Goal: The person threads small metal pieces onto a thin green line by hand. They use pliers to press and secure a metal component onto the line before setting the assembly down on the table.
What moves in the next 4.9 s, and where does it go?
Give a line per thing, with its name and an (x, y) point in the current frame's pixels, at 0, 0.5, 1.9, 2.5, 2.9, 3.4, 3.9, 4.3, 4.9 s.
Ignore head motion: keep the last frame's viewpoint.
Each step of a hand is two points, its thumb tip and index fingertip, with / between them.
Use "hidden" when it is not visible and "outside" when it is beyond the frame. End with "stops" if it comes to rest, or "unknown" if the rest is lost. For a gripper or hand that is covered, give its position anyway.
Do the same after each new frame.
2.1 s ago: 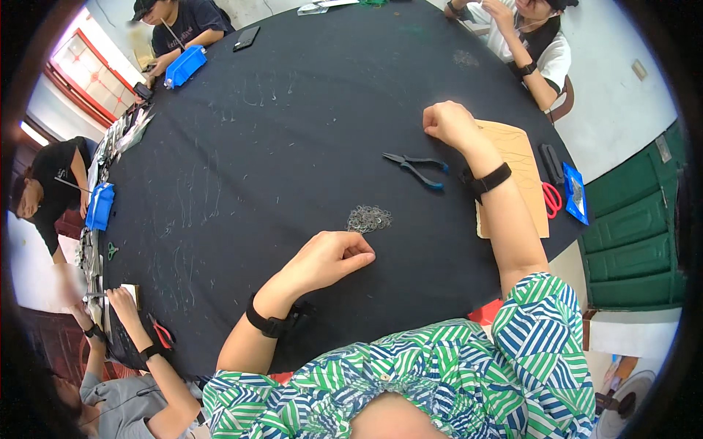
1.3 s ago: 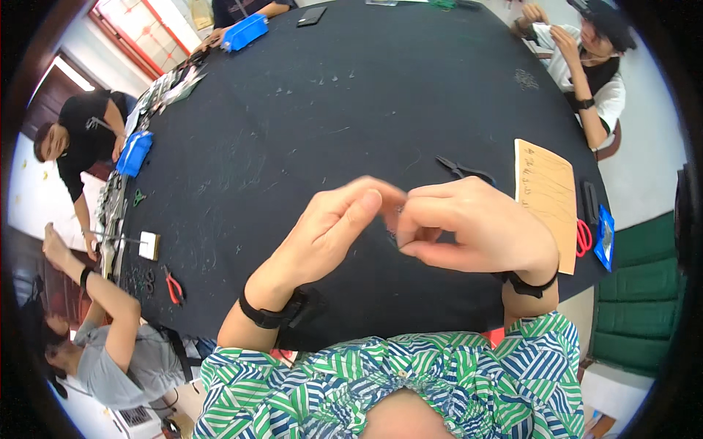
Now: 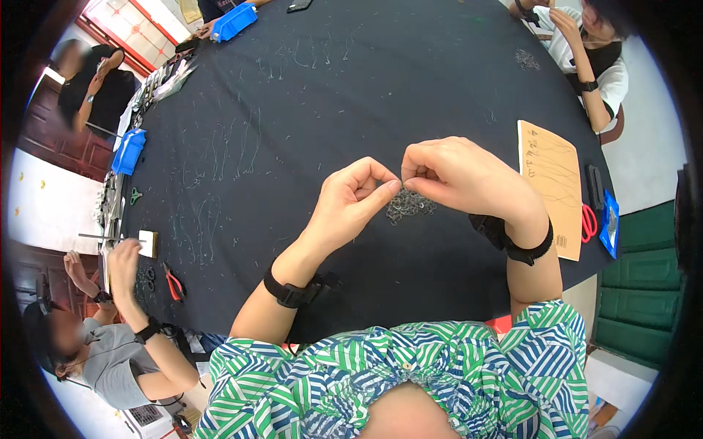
thin green line: (401, 182) (398, 173) (388, 173) (387, 171) (390, 173) (388, 173) (388, 183) stops
left hand: (392, 186)/(389, 187) (390, 171)/(390, 174) (381, 171)/(382, 175) (379, 170)/(381, 175) (385, 173)/(385, 175) (383, 170)/(383, 175) (384, 183)/(381, 186) (382, 181)/(381, 184) (378, 177)/(378, 181)
right hand: (413, 182)/(419, 175) (410, 175)/(416, 170) (429, 169)/(423, 163) (434, 160)/(429, 153) (436, 164)/(429, 163) (437, 172)/(432, 172) (430, 182)/(428, 178) (424, 174)/(420, 168) (412, 150)/(408, 143)

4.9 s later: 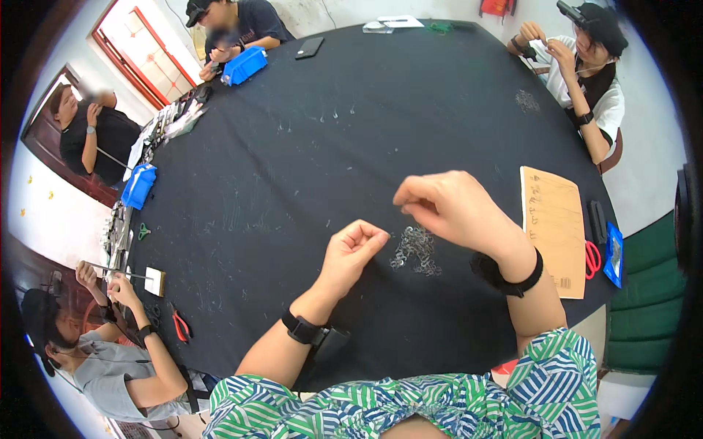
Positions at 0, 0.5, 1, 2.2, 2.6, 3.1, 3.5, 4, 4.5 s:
small metal swivel: (400, 211) (383, 219) (380, 220) (383, 230) (389, 231) (384, 230) (385, 230) (383, 228) (380, 227)
right hand: (416, 208)/(412, 202) (395, 213)/(386, 201) (393, 219)/(384, 211) (393, 231)/(399, 228) (401, 232)/(406, 228) (392, 231)/(400, 228) (395, 231)/(403, 228) (387, 238)/(385, 221) (391, 228)/(393, 221)

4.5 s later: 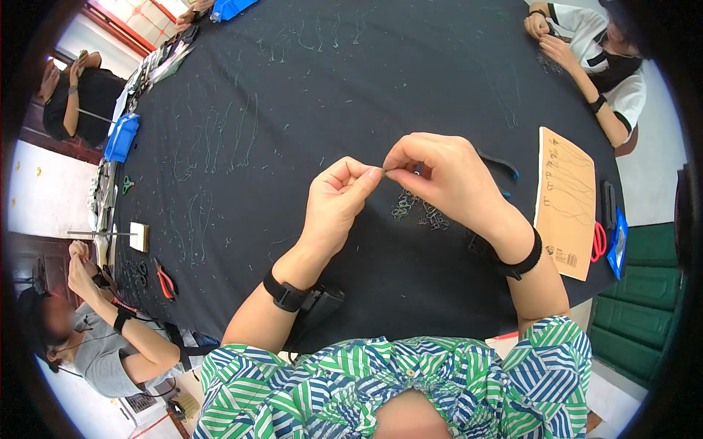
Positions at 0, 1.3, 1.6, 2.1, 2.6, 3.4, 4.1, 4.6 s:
thin green line: (383, 171) (389, 173) (385, 145) (404, 151) (438, 115) (433, 133) (439, 162) (427, 160)
small metal swivel: (383, 171) (389, 173) (382, 146) (385, 103) (383, 114) (409, 146) (432, 170) (426, 165)
left hand: (375, 170)/(375, 178) (381, 171)/(380, 175) (375, 148)/(378, 151) (372, 95)/(372, 108) (373, 111)/(369, 117) (390, 144)/(391, 140) (411, 168)/(410, 166) (418, 166)/(414, 164)
right hand: (396, 174)/(399, 166) (403, 175)/(407, 169) (407, 157)/(403, 148) (437, 151)/(433, 167) (541, 75)/(522, 73) (480, 100)/(464, 76) (462, 130)/(438, 76) (443, 156)/(444, 147)

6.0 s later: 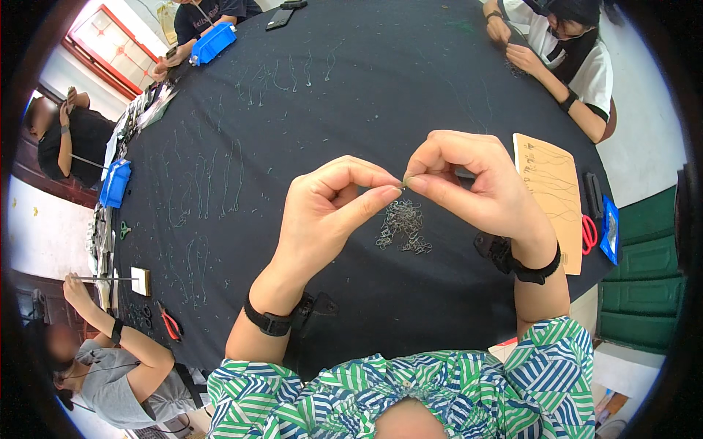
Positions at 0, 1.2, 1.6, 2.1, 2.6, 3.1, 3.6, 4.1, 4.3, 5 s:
thin green line: (403, 185) (401, 187) (397, 184) (384, 176) (387, 178) (388, 181) (379, 178) (385, 182) (385, 182) (376, 169)
small metal swivel: (402, 189) (400, 190) (396, 185) (384, 175) (385, 176) (386, 180) (380, 179) (385, 182) (385, 182) (376, 169)
left hand: (393, 191)/(391, 185) (390, 192)/(389, 185) (386, 190)/(382, 185) (367, 179)/(366, 179) (369, 179)/(369, 181) (370, 185)/(367, 183) (367, 183)/(361, 187) (370, 185)/(363, 188) (369, 185)/(362, 187) (372, 176)/(369, 176)
right hand: (417, 186)/(420, 183) (417, 189)/(419, 183) (413, 189)/(413, 178) (398, 199)/(406, 186) (404, 188)/(410, 180) (407, 188)/(412, 182) (397, 194)/(385, 166) (400, 190)/(401, 179) (401, 186)/(405, 178) (404, 170)/(407, 161)

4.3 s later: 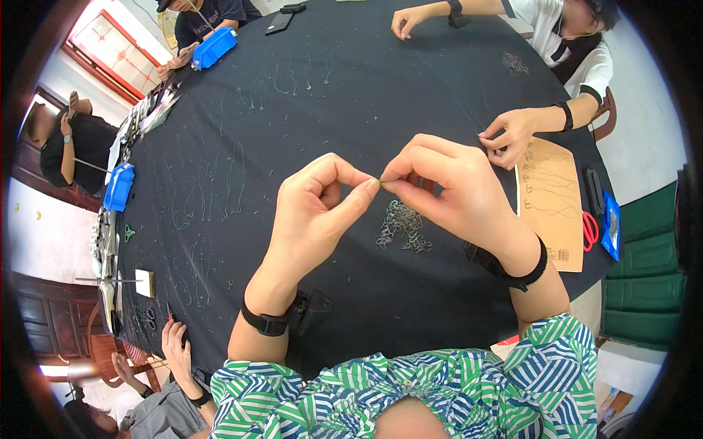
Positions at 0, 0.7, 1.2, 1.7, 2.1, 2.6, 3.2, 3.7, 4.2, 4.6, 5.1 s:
thin green line: (380, 182) (371, 170) (358, 158) (372, 164) (381, 177) (383, 175) (381, 174) (380, 173) (362, 165) (354, 160) (356, 161)
small metal swivel: (380, 182) (371, 170) (356, 150) (372, 164) (381, 177) (383, 177) (381, 174) (379, 173) (363, 168) (356, 165) (355, 169)
left hand: (365, 186)/(358, 188) (367, 177)/(365, 177) (343, 150)/(351, 156) (365, 166)/(365, 168) (376, 179)/(370, 182) (374, 182)/(369, 182) (387, 185)/(381, 177) (366, 179)/(363, 177) (357, 167)/(354, 172) (348, 160)/(343, 164) (345, 163)/(339, 164)
right hand: (395, 187)/(399, 179) (398, 171)/(401, 161) (371, 236)/(371, 230) (386, 213)/(401, 202) (393, 187)/(387, 164) (400, 181)/(396, 158) (366, 229)/(346, 209) (397, 174)/(389, 167) (366, 175)/(366, 182) (364, 172)/(363, 177) (372, 177)/(379, 177)

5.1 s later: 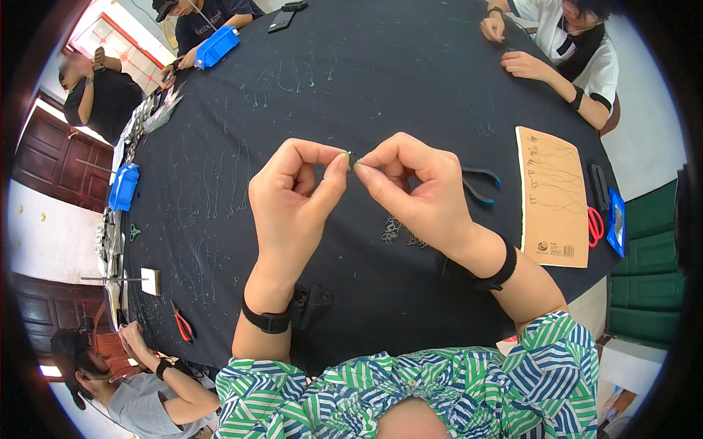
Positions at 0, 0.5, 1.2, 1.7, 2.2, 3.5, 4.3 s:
thin green line: (350, 157) (362, 162) (350, 160) (367, 162) (358, 160) (352, 171) (356, 168)
small metal swivel: (350, 165) (364, 163) (351, 169) (371, 177) (359, 163) stops
left hand: (340, 159)/(334, 160) (349, 170)/(341, 167) (340, 163)/(333, 162) (356, 174)/(349, 172) (347, 169)/(343, 166) (339, 164)/(338, 161) (341, 164)/(342, 160)
right hand: (366, 173)/(374, 173) (381, 163)/(386, 154) (361, 187)/(369, 183) (382, 159)/(382, 147) (360, 171)/(365, 173) (365, 192)/(370, 184) (366, 188)/(373, 181)

